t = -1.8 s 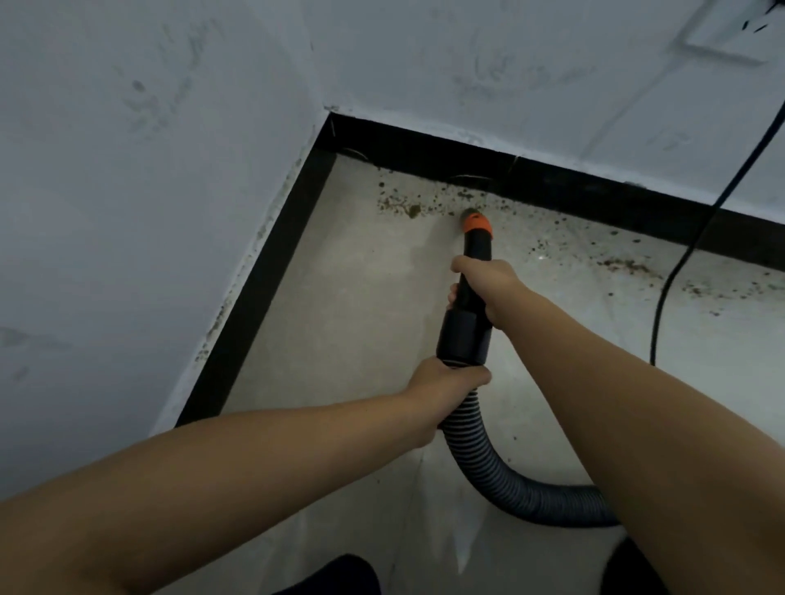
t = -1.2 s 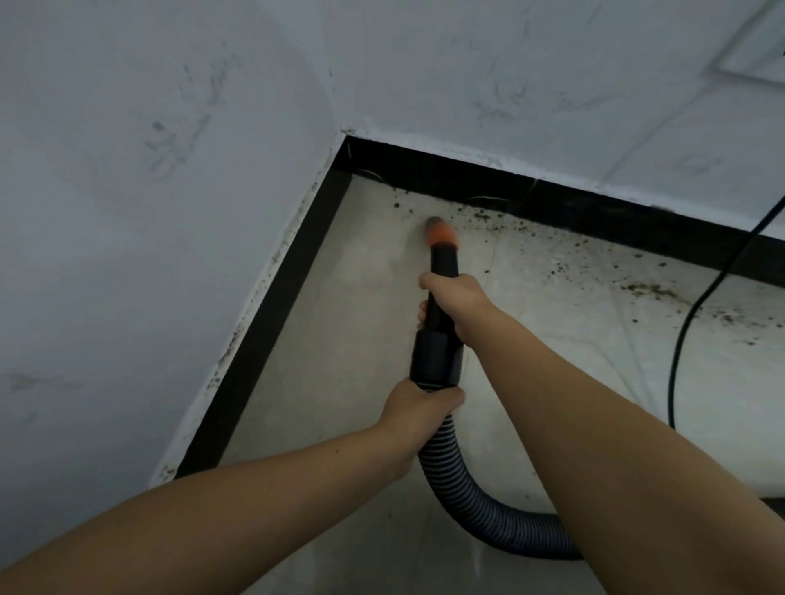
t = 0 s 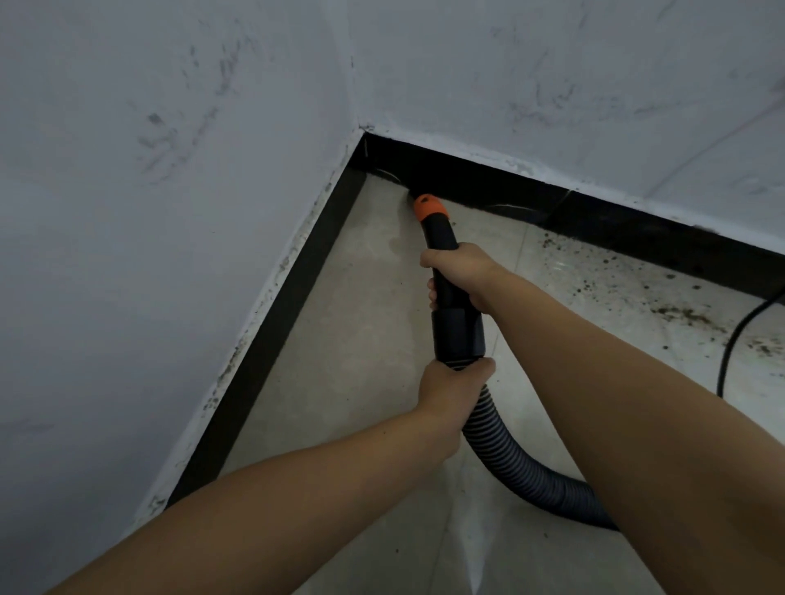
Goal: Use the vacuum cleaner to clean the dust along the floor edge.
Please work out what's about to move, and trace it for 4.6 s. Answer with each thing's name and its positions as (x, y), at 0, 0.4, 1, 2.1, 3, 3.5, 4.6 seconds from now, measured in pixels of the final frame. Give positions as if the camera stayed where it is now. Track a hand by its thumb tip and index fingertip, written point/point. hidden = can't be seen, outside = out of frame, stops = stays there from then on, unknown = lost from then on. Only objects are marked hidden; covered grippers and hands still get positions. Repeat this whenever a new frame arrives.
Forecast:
vacuum hose with black and orange nozzle handle: (457, 334) (509, 386) (511, 425) (634, 511) (717, 507) (646, 467) (688, 428)
left hand: (491, 361)/(480, 361) (542, 421)/(526, 415) (545, 462)/(527, 451) (673, 578)/(637, 549) (764, 578)/(720, 544) (687, 524)/(662, 509) (724, 477)/(701, 466)
right hand: (419, 264)/(429, 264) (465, 308)/(475, 309) (471, 337)/(479, 336) (624, 413)/(631, 417) (712, 412)/(724, 422) (617, 371)/(627, 377) (657, 339)/(664, 344)

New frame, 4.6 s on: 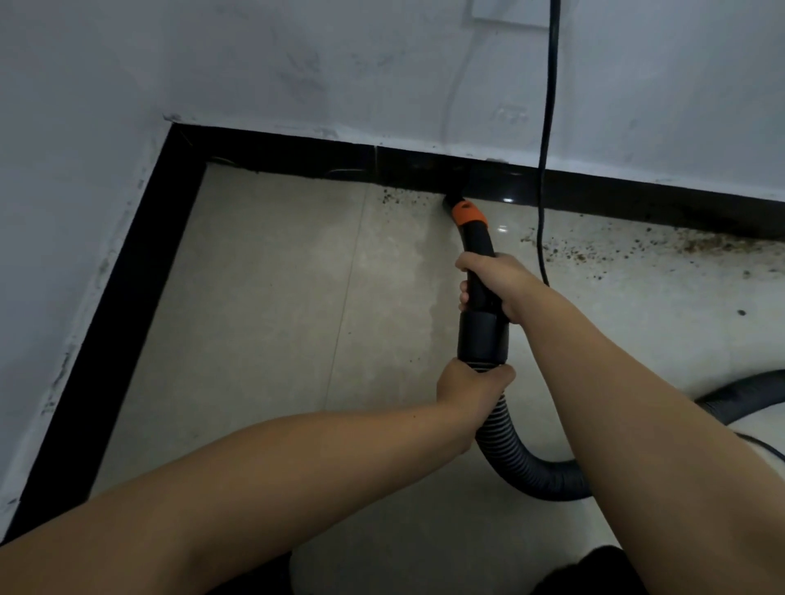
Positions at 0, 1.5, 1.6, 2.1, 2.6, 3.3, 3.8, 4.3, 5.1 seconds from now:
vacuum hose with black and orange nozzle handle: (483, 337) (464, 377) (455, 388) (537, 435) (630, 547) outside (782, 354) (750, 472) (742, 450)
black power cord: (543, 270) (543, 270) (543, 270) (543, 270) (543, 270) (543, 270) (540, 396) (415, 401) (427, 409)
left hand: (507, 371)/(497, 367) (491, 414)/(477, 405) (488, 425)/(474, 417) (558, 487)/(540, 471) outside/(654, 587) outside (580, 433)/(585, 433) (424, 427)/(433, 429) outside/(745, 477)
right hand: (453, 268)/(462, 271) (440, 300)/(450, 304) (422, 314)/(431, 315) (540, 352)/(546, 359) (567, 394)/(560, 385) outside outside (777, 382)/outside (709, 367)/(722, 375)

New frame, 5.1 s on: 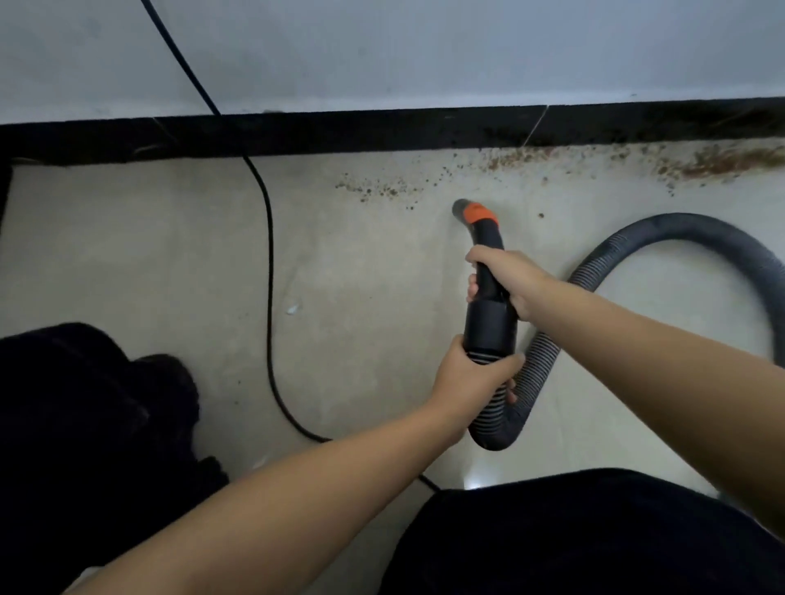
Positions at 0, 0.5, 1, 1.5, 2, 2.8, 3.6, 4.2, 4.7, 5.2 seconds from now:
vacuum hose with black and orange nozzle handle: (489, 328) (432, 348) (371, 341) (423, 310) (393, 311) (375, 298) (358, 274) (450, 318) (522, 327) (482, 318)
left hand: (518, 360)/(497, 350) (462, 372)/(449, 374) (401, 369)/(392, 374) (449, 340)/(434, 339) (420, 338)/(410, 337) (408, 317)/(399, 319) (388, 295)/(381, 295) (472, 355)/(462, 352) (543, 367)/(530, 359) (508, 347)/(498, 348)
right hand: (463, 263)/(473, 267) (401, 278)/(411, 280) (358, 270)/(370, 271) (408, 246)/(418, 247) (369, 246)/(378, 248) (337, 238)/(345, 239) (324, 216)/(333, 217) (442, 252)/(451, 256) (523, 262)/(529, 266) (468, 249)/(477, 250)

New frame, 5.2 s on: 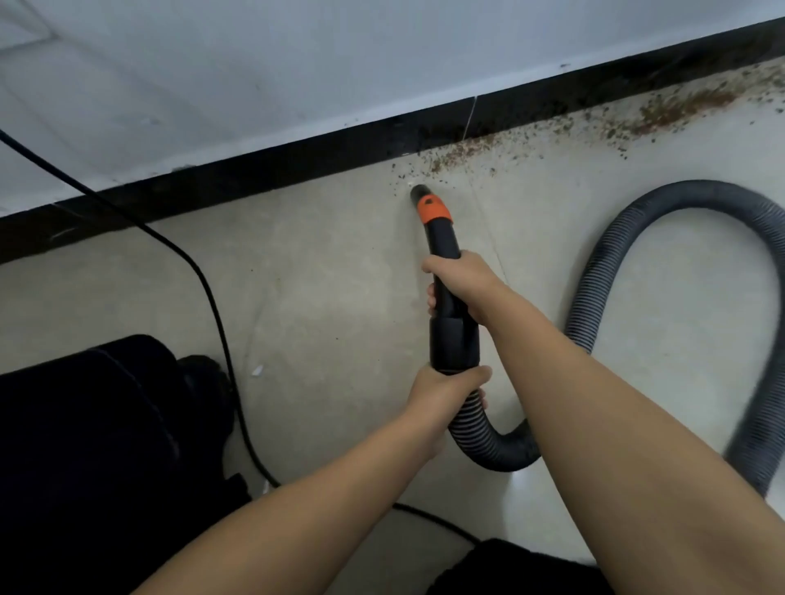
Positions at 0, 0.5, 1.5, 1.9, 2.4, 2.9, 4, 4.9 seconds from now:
vacuum hose with black and orange nozzle handle: (454, 343) (500, 288) (491, 252) (488, 260) (419, 300) (473, 330) (580, 234) (527, 283)
left hand: (487, 370)/(478, 371) (531, 321)/(517, 319) (516, 286)/(504, 282) (515, 290)/(503, 288) (452, 325)/(442, 325) (500, 365)/(488, 361) (602, 267)/(588, 264) (556, 315)/(544, 314)
right hand: (424, 272)/(433, 272) (475, 221)/(484, 224) (479, 189)/(486, 195) (470, 196)/(477, 200) (386, 233)/(394, 234) (450, 259)/(458, 261) (572, 171)/(579, 178) (505, 215)/(513, 217)

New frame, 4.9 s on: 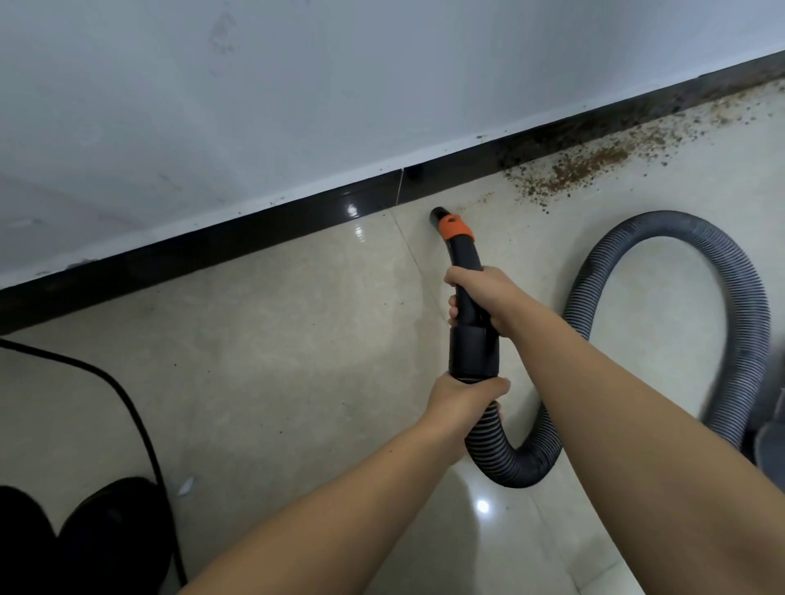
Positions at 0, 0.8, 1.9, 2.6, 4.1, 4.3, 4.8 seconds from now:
vacuum hose with black and orange nozzle handle: (473, 352) (496, 327) (551, 317) (588, 285) (567, 203) (561, 213) (545, 289)
left hand: (506, 384)/(494, 384) (524, 361)/(514, 363) (575, 358)/(562, 356) (625, 343)/(608, 339) (582, 229)/(571, 228) (577, 239)/(566, 239) (570, 323)/(556, 325)
right hand: (444, 283)/(452, 284) (470, 262)/(477, 265) (542, 256)/(550, 262) (577, 215)/(572, 222) (573, 157)/(575, 163) (566, 163)/(568, 172) (534, 225)/(540, 230)

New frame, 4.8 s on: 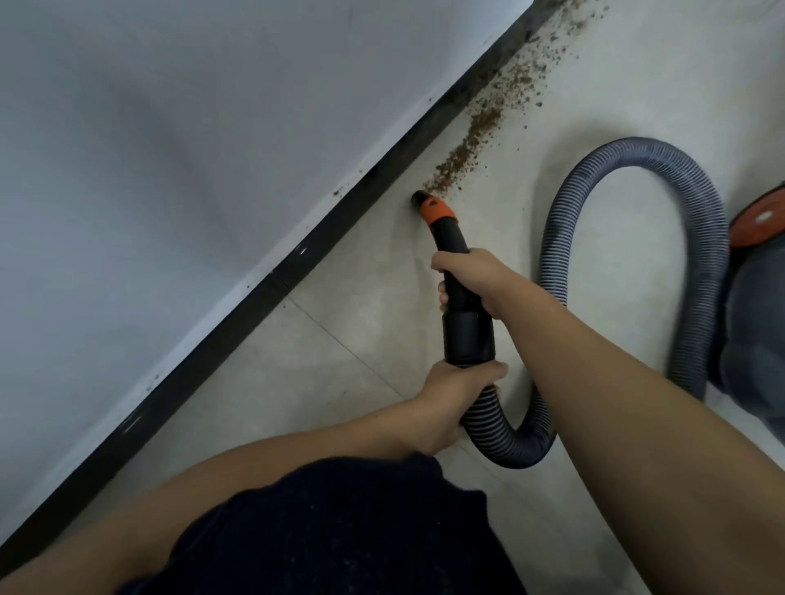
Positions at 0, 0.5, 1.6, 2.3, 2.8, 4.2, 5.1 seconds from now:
vacuum hose with black and orange nozzle handle: (469, 337) (460, 318) (453, 289) (450, 273) (437, 258) (474, 235) (492, 218)
left hand: (506, 368)/(494, 372) (496, 349)/(487, 351) (487, 317)/(478, 320) (479, 306)/(472, 306) (465, 289)/(457, 290) (491, 264)/(481, 266) (509, 248)/(500, 245)
right hand: (431, 269)/(439, 271) (426, 250)/(434, 252) (428, 221)/(437, 224) (438, 207)/(445, 210) (428, 192)/(434, 197) (475, 174)/(479, 182) (493, 161)/(498, 170)

